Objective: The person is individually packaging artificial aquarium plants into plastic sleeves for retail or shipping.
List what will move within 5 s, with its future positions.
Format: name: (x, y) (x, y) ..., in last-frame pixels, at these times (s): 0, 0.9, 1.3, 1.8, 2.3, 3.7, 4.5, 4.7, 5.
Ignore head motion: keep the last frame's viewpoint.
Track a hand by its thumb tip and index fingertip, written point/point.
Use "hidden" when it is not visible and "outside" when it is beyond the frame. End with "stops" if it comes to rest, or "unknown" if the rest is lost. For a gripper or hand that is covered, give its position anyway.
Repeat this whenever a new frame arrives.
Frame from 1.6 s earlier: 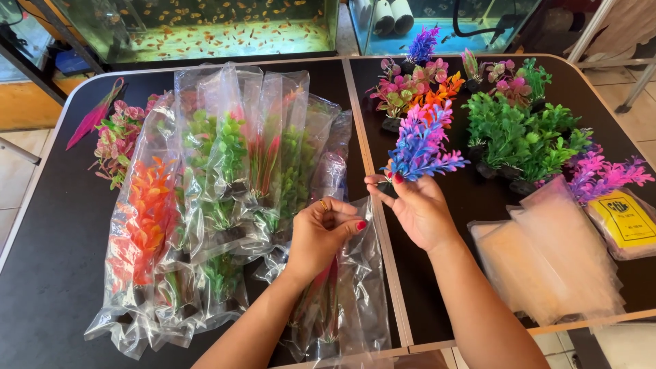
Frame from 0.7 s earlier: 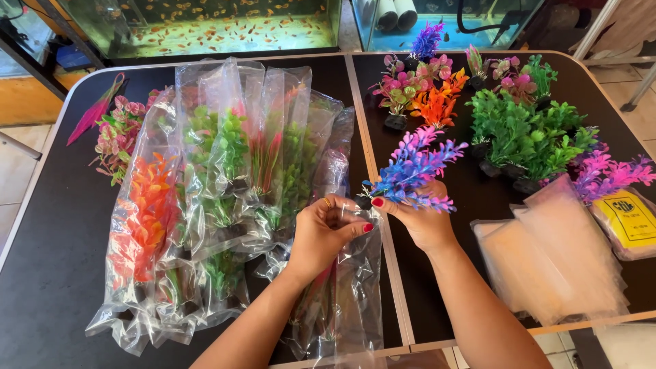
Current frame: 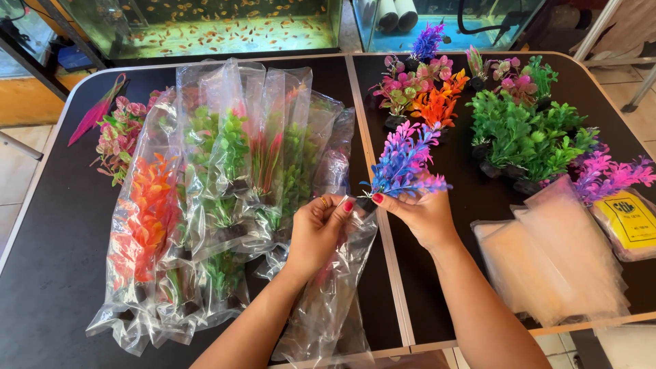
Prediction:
blue and pink artificial plant: (400, 166) (417, 170) (419, 167) (425, 174) (411, 176) (387, 174) (385, 178) (386, 180) (378, 176)
left hand: (353, 201)/(355, 210) (373, 221)/(349, 209) (355, 206)/(355, 201) (359, 215)/(355, 217) (363, 216)/(349, 214) (371, 234)/(350, 189) (368, 223)/(354, 204) (370, 224)/(359, 196) (372, 220)/(359, 194)
right hand: (372, 197)/(385, 176) (389, 193)/(398, 171) (395, 187)/(397, 174) (387, 186)/(387, 174) (375, 199)/(377, 187) (373, 209)/(379, 179) (366, 210)/(381, 185) (366, 215)/(379, 190) (367, 209)/(371, 197)

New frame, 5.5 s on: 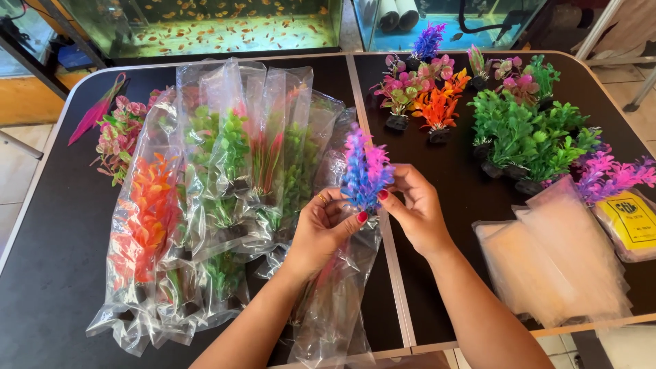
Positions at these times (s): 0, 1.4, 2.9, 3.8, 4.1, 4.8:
clear plastic sleeve: (337, 287) (339, 285) (358, 280) (367, 284) (365, 280) (349, 280)
left hand: (369, 214)/(356, 197) (360, 207)/(345, 211) (359, 212)/(361, 199) (344, 206)/(344, 210) (337, 197)/(328, 194) (365, 211)/(359, 203)
right hand: (376, 193)/(376, 176) (350, 220)/(348, 206) (361, 213)/(374, 170) (364, 228)/(366, 185) (362, 221)/(374, 185) (365, 207)/(378, 201)

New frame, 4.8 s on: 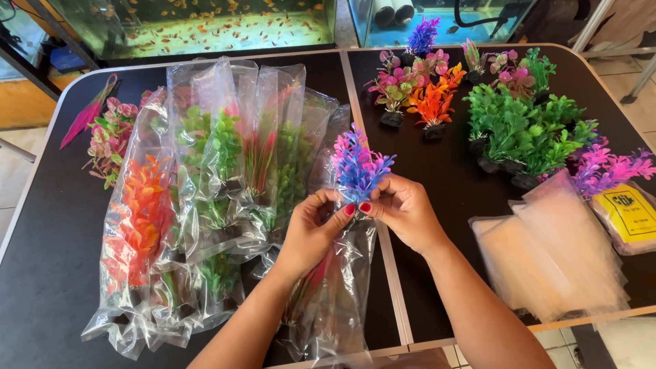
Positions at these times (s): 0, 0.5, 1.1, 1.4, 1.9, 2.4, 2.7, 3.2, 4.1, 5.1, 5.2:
blue and pink artificial plant: (358, 172) (355, 178) (360, 180) (358, 181) (363, 188) (357, 202) (344, 194) (348, 186) (356, 189) (350, 205) (351, 204)
clear plastic sleeve: (345, 279) (344, 279) (366, 276) (367, 274) (369, 282) (367, 285) (371, 272) (376, 267) (379, 270) (382, 274) (383, 274)
left hand: (359, 208)/(354, 201) (367, 212)/(357, 208) (369, 218)/(356, 219) (373, 221)/(355, 211) (375, 226)/(363, 214) (366, 214)/(353, 213) (355, 197)/(341, 197) (336, 193)/(313, 188) (335, 194)/(334, 199) (343, 218)/(335, 214) (343, 221)/(335, 217)
right hand: (361, 205)/(373, 199) (368, 201)/(372, 201) (379, 189)/(384, 195) (375, 189)/(380, 194) (374, 190)/(375, 161) (370, 201)/(361, 179) (358, 218)/(360, 165) (343, 220)/(345, 215) (349, 226)/(352, 216) (345, 244)/(353, 229) (348, 244)/(354, 229)

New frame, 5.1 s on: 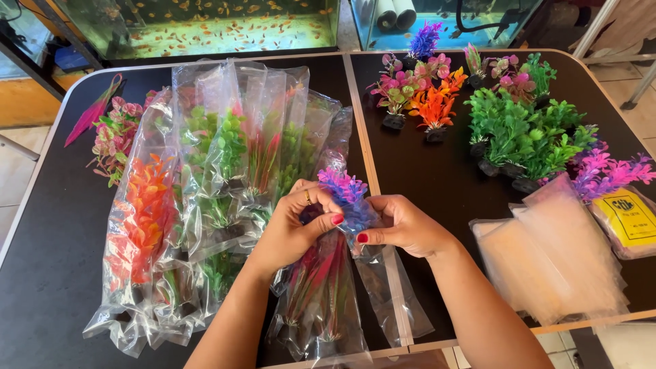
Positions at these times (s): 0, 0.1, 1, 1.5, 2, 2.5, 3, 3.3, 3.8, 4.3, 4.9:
blue and pink artificial plant: (351, 206) (351, 205) (353, 213) (352, 216) (354, 215) (355, 216) (361, 227) (364, 228) (357, 213) (348, 215) (343, 226)
clear plastic sleeve: (382, 275) (383, 275) (372, 274) (371, 275) (377, 275) (381, 275) (394, 279) (396, 280) (381, 271) (374, 274) (379, 272)
left hand: (344, 219)/(335, 215) (344, 222)/(335, 218) (338, 205)/(331, 210) (337, 198)/(327, 196) (335, 199)/(333, 203) (342, 208)/(334, 208) (343, 223)/(339, 221) (341, 219)/(339, 218) (333, 199)/(328, 200) (342, 208)/(339, 196) (332, 197)/(328, 205)
right hand: (346, 245)/(354, 230) (348, 245)/(354, 230) (348, 249)/(349, 231) (346, 231)/(345, 225) (347, 229)/(351, 223) (351, 231)/(357, 225) (365, 240)/(363, 237) (371, 239)/(367, 236) (356, 236)/(360, 218) (339, 235)/(357, 220) (331, 251)/(340, 226)

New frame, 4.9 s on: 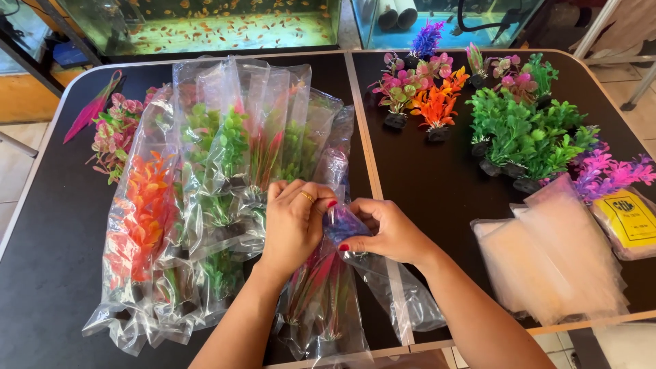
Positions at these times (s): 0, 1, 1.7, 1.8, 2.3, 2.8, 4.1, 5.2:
blue and pink artificial plant: (345, 225) (351, 228) (355, 238) (354, 241) (348, 244) (343, 244) (354, 243) (368, 216)
clear plastic sleeve: (381, 272) (368, 275) (372, 272) (370, 269) (361, 267) (356, 266) (356, 245) (371, 220)
left hand: (335, 197)/(331, 205) (349, 209)/(343, 213) (345, 214)/(341, 221) (340, 210)/(340, 221) (329, 195)/(331, 209) (318, 191)/(324, 206) (320, 193)/(307, 193) (382, 252)/(364, 241)
right hand: (334, 250)/(342, 225) (345, 234)/(348, 224) (344, 239)/(355, 236) (346, 242)/(356, 240) (345, 247)/(352, 239) (341, 263)/(342, 251) (347, 246)/(348, 238) (377, 192)/(378, 178)

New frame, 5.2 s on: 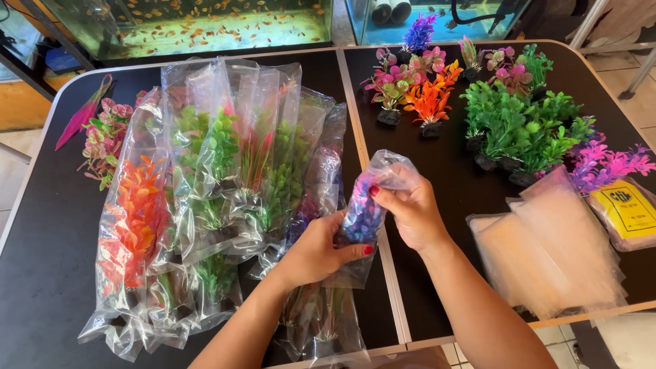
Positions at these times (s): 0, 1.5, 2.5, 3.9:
blue and pink artificial plant: (362, 213) (363, 220) (367, 219) (370, 227)
clear plastic sleeve: (365, 217) (366, 198) (379, 193) (386, 204)
left hand: (377, 250)/(359, 239) (375, 249)/(368, 227) (374, 265)/(363, 245) (365, 263)/(359, 251)
right hand: (371, 189)/(371, 175) (399, 172)/(374, 160) (385, 176)/(391, 181) (429, 149)/(428, 148)

